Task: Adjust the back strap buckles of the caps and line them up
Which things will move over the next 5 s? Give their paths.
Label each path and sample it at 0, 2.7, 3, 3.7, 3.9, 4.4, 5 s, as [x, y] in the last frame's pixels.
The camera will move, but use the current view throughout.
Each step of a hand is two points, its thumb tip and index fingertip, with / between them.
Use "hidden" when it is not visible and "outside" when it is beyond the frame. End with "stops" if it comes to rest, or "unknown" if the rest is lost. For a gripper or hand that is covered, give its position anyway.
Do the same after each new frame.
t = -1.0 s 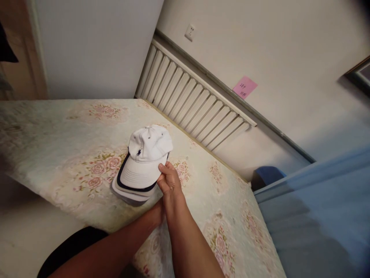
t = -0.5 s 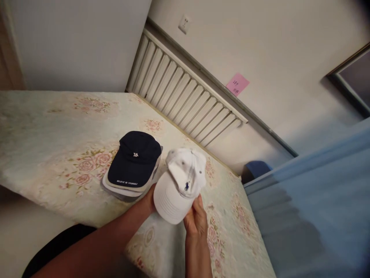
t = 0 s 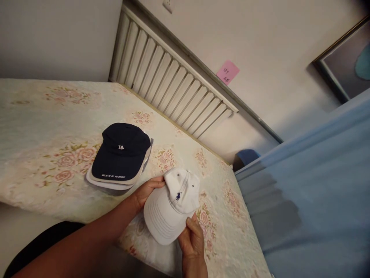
white baseball cap: [173, 204] [169, 215] [169, 216] [168, 219] [173, 210] [174, 209] [178, 204]
left hand: [166, 186]/[175, 176] [171, 192]/[179, 190] unknown

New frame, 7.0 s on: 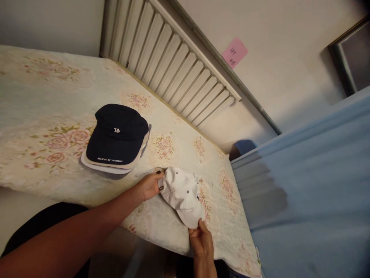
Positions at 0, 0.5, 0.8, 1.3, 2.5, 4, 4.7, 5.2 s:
white baseball cap: [182, 195] [178, 197] [177, 201] [185, 199] [178, 193] [176, 208] [170, 208] [170, 209]
left hand: [166, 174]/[167, 172] [165, 169]/[166, 172] [170, 171]/[172, 178] [169, 174]/[170, 173] [172, 185]/[170, 188] [171, 193]/[172, 190] [171, 195]/[172, 186] [174, 194]/[176, 187]
right hand: [199, 218]/[200, 212] [204, 209]/[203, 208] [200, 204]/[196, 204] [215, 213]/[213, 205] [197, 189]/[197, 186] [187, 207]/[184, 202] [177, 196]/[171, 183] [176, 193]/[175, 184]

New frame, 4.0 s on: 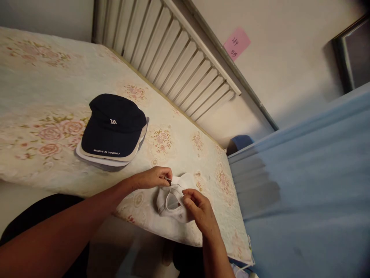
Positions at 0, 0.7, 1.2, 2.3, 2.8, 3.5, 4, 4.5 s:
white baseball cap: [174, 199] [168, 199] [168, 201] [171, 201] [179, 195] [176, 190] stops
left hand: [169, 185]/[170, 182] [169, 187]/[170, 178] [172, 186]/[174, 180] [175, 184]/[176, 180] [171, 172]/[173, 169] [168, 168]/[172, 165] stops
right hand: [185, 198]/[182, 194] [175, 188]/[169, 176] [174, 185]/[173, 177] [177, 181]/[177, 178] [197, 180]/[200, 169] [193, 180]/[189, 175] [185, 176]/[184, 176] [186, 176]/[186, 179]

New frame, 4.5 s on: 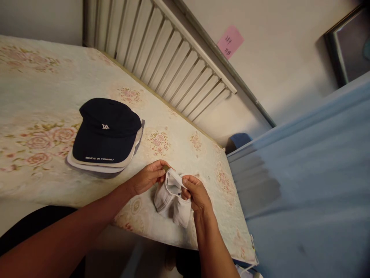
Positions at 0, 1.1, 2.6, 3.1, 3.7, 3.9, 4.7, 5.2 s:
white baseball cap: [173, 196] [171, 199] [170, 201] [170, 202] [169, 200] [172, 198] [198, 179] [182, 203]
left hand: [167, 172]/[169, 168] [168, 175]/[169, 170] [169, 179]/[171, 174] [169, 178]/[171, 174] [165, 182]/[174, 172] [168, 181]/[174, 180] [192, 159]/[189, 159] [181, 198]/[180, 198]
right hand: [183, 180]/[183, 182] [180, 181]/[180, 184] [172, 176]/[174, 181] [173, 181]/[174, 187] [181, 194]/[175, 186] [177, 225]/[175, 214] [220, 176]/[219, 178] [205, 200]/[199, 199]

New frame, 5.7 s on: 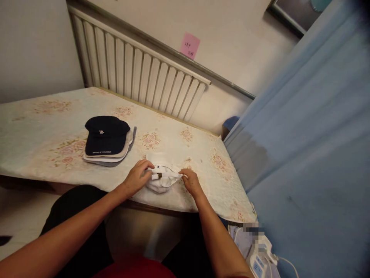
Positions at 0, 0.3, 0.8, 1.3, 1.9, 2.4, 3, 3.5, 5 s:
left hand: [151, 171]/[154, 170] [154, 176]/[152, 181] [152, 179]/[153, 180] [148, 178]/[148, 177] [150, 180]/[148, 183] [147, 179]/[146, 182] [148, 183]/[145, 183] [146, 181]/[144, 182] [154, 187]/[158, 176]
right hand: [184, 178]/[178, 175] [186, 177]/[179, 171] [154, 185]/[152, 180] [156, 184]/[156, 182] [159, 185]/[158, 183] [159, 186]/[159, 184] [159, 186]/[158, 184] [161, 189]/[163, 181] [172, 182]/[170, 183]

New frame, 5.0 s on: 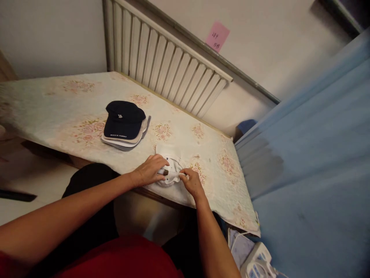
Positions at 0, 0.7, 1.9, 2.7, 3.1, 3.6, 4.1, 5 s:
left hand: [164, 177]/[169, 167] [163, 173]/[162, 173] [161, 172]/[160, 175] [162, 172]/[159, 172] [161, 175]/[161, 174] [156, 177]/[164, 175] [159, 175]/[164, 175] [163, 174]/[168, 172]
right hand: [181, 175]/[178, 176] [168, 177]/[168, 170] [165, 178]/[164, 170] [175, 176]/[172, 174] [170, 177]/[168, 177] [167, 181]/[167, 180] [169, 181]/[170, 184] [175, 173]/[176, 177]

